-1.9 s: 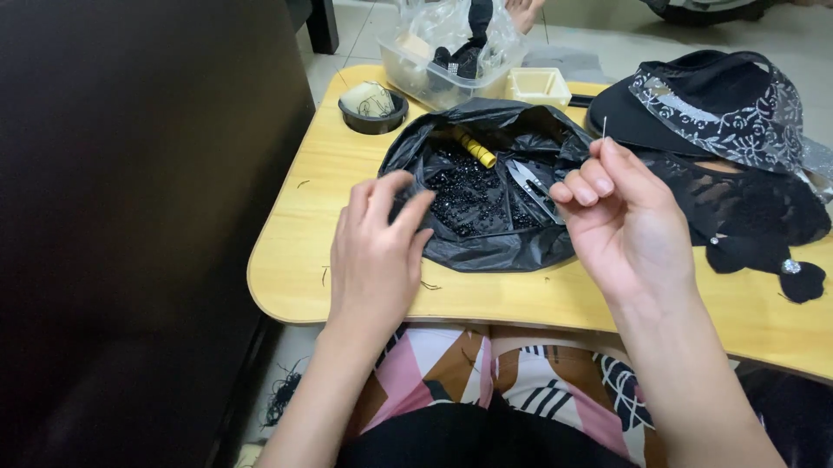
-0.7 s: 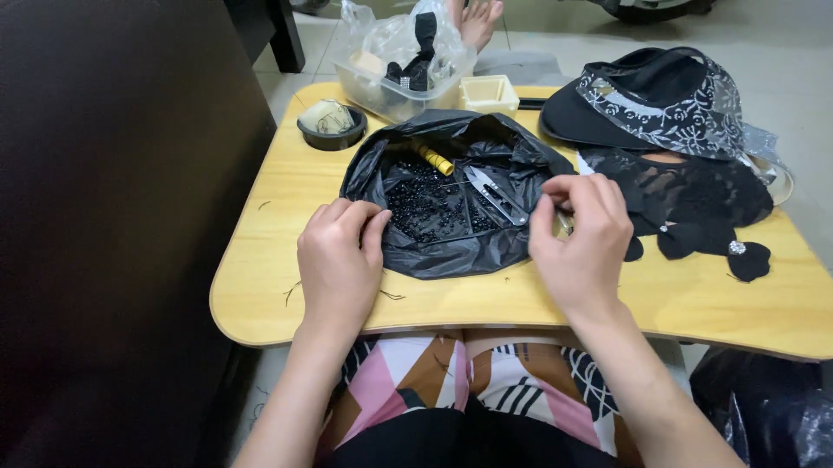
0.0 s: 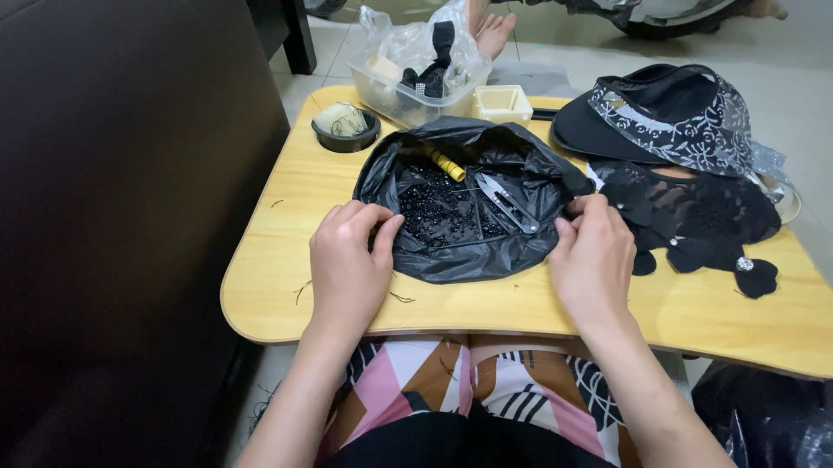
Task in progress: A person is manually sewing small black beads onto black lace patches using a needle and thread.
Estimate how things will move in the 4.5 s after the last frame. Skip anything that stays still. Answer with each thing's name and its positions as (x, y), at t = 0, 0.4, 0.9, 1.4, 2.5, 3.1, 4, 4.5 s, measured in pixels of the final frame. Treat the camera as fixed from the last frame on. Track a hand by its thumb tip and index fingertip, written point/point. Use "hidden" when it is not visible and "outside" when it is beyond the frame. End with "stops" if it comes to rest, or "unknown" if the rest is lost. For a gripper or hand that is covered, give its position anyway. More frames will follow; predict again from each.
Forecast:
black fabric bow with rhinestone: hidden hidden hidden hidden (363, 235) (350, 225) (352, 218) (347, 227)
metal thread snips: (506, 203) (506, 203) (495, 190) (523, 161) (489, 183) hidden hidden (613, 155)
left hand: (399, 216)/(394, 224) (399, 215)/(392, 224) (395, 213)/(391, 223) (394, 215)/(390, 224) (386, 209)/(388, 219) (373, 200)/(378, 214) (368, 199)/(375, 214) (372, 199)/(374, 221)
right hand: (563, 223)/(572, 210) (502, 199)/(496, 197) (509, 205)/(519, 193) (537, 170)/(535, 169) (505, 187)/(499, 191) (417, 215)/(423, 232) (395, 221)/(406, 232) (613, 147)/(625, 160)

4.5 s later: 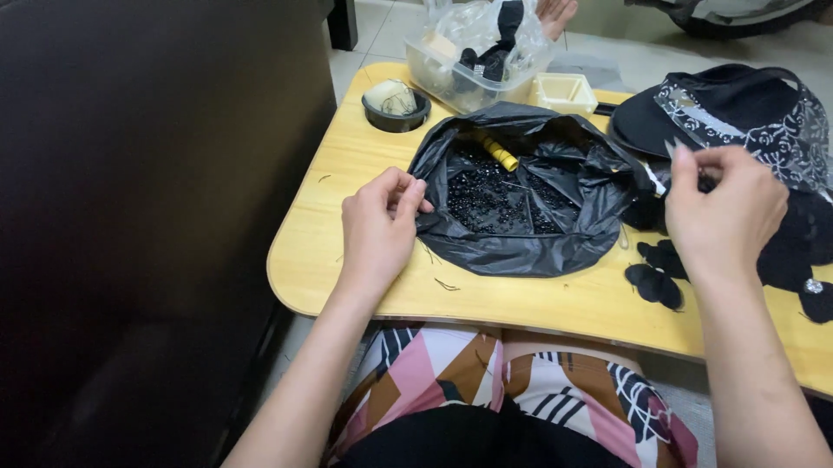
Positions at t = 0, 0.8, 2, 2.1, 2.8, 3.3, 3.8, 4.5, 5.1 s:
black fabric bow with rhinestone: (394, 208) (401, 208) (433, 214) (433, 215) (439, 208) (426, 216) (429, 221) (420, 243) (420, 243)
metal thread snips: (682, 156) (638, 217) stops
left hand: (423, 181)/(423, 205) (421, 185)/(428, 201) (448, 200)/(450, 202) (447, 201)/(451, 203) (446, 197)/(447, 204) (439, 198)/(443, 206) (439, 197)/(443, 207) (353, 163)/(359, 179) (360, 162)/(370, 171)
right hand: (682, 148)/(692, 163) (517, 201)/(509, 194) (449, 214)/(432, 164) (448, 214)/(433, 167) (445, 214)/(438, 182) (441, 215)/(434, 192) (440, 214)/(435, 194) (480, 176)/(471, 185) (486, 179)/(480, 185)

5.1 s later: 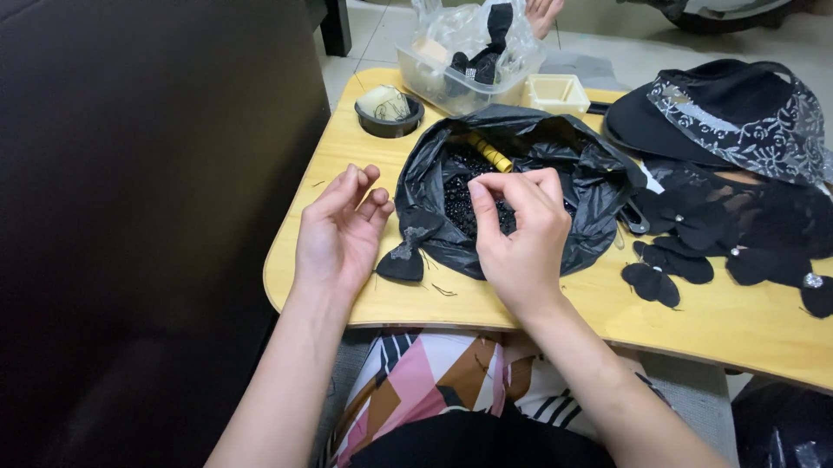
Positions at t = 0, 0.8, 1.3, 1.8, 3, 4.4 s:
left hand: (353, 169)/(364, 177) (364, 187)/(366, 204) (384, 175)/(395, 190) (395, 180)/(392, 166) (438, 218)/(412, 183) (451, 212)/(449, 196)
right hand: (478, 183)/(473, 188) (514, 163)/(524, 175) (496, 172)/(487, 192) (472, 186)/(468, 196) (444, 212)/(446, 202) (479, 181)/(482, 177)

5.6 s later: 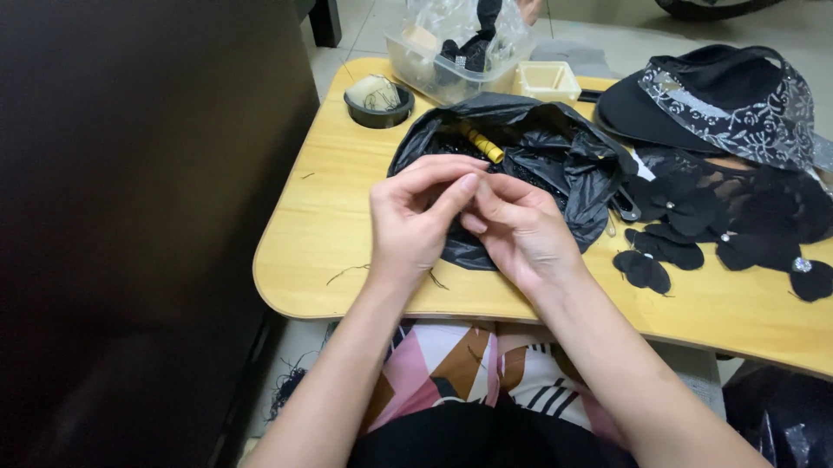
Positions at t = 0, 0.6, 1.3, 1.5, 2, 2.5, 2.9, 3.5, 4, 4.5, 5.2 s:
black fabric bow with rhinestone: (401, 232) (401, 232) (401, 232) (401, 232) (401, 232) (401, 232) (401, 232) (401, 232) (401, 232) (374, 203) (348, 174)
sewing needle with thread: hidden hidden hidden hidden hidden (532, 173) (534, 171) (545, 168) (533, 171) (556, 167) (547, 165)
left hand: (474, 175)/(476, 166) (486, 189)/(486, 197) (474, 201)/(480, 174) (558, 233)/(550, 203) (506, 210)/(501, 214) (490, 200)/(487, 207) (479, 193)/(479, 198) (466, 184)/(468, 189) (459, 184)/(457, 197) (376, 164)/(382, 160) (346, 194)/(330, 180)
right hand: (471, 184)/(471, 185) (533, 157)/(531, 151) (646, 130)/(624, 151) (584, 141)/(565, 163) (579, 131)/(574, 143) (548, 172)/(535, 173) (554, 176)/(539, 178) (565, 167)/(550, 171) (553, 170)/(538, 176) (580, 166)/(563, 171) (568, 165)/(553, 170)

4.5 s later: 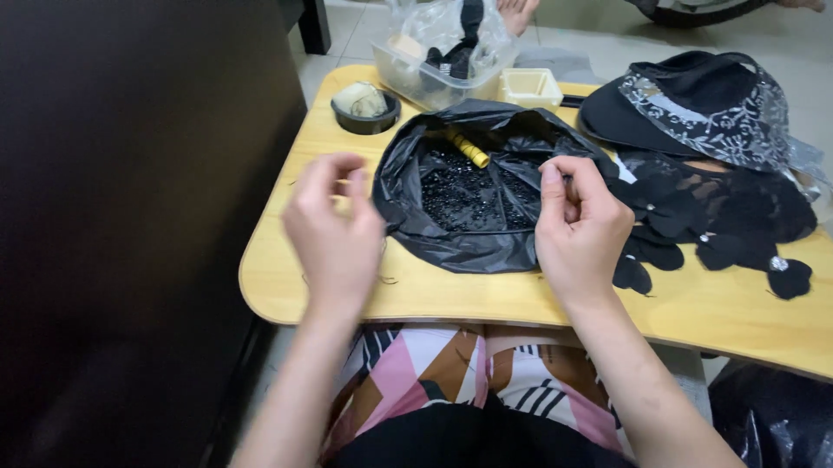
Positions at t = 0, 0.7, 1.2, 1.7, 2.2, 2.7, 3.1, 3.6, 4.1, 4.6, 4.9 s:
black fabric bow with rhinestone: (350, 209) (326, 180) (451, 208) (505, 187) (496, 200) (480, 211) (501, 189) (480, 204) (488, 208) (484, 200) (479, 205)
left hand: (358, 170)/(363, 166) (330, 200)/(313, 186) (445, 205)/(460, 209) (371, 212)/(393, 212) (489, 203)/(444, 146) (472, 191)/(455, 184) (282, 184)/(290, 162) (303, 176)/(312, 169) (465, 188)/(456, 179) (458, 183)/(453, 186) (456, 183)/(451, 186)
right hand: (559, 168)/(542, 174) (547, 168)/(533, 172) (491, 197)/(493, 178) (536, 169)/(530, 185) (522, 177)/(522, 198) (500, 191)/(507, 211) (532, 174)/(533, 192) (511, 190)/(510, 198) (516, 191)/(517, 198) (505, 188)/(511, 214) (503, 193)/(511, 217)

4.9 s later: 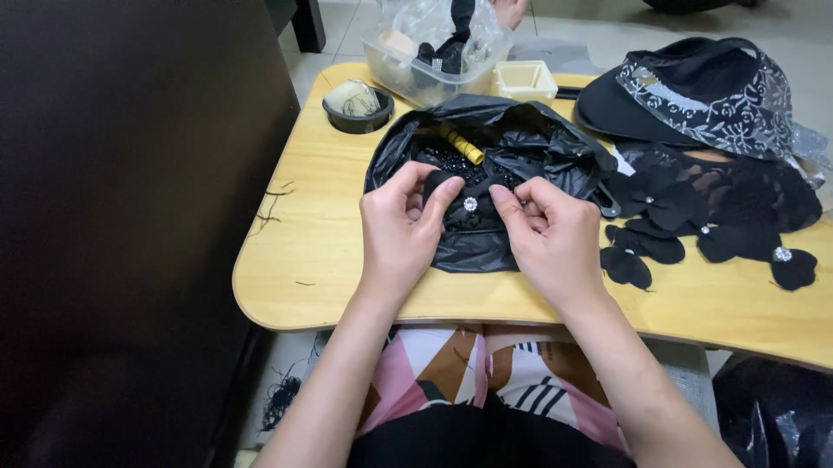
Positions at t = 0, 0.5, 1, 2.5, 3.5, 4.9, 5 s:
left hand: (451, 180)/(447, 184) (437, 171)/(446, 180) (430, 169)/(439, 184) (429, 167)/(446, 182) (431, 169)/(441, 176) (441, 176)/(448, 179) (439, 173)/(442, 179)
right hand: (500, 190)/(509, 214) (495, 191)/(504, 217) (497, 188)/(495, 217) (496, 197)/(498, 211) (493, 197)/(494, 224) (506, 190)/(505, 217) (505, 189)/(503, 217)

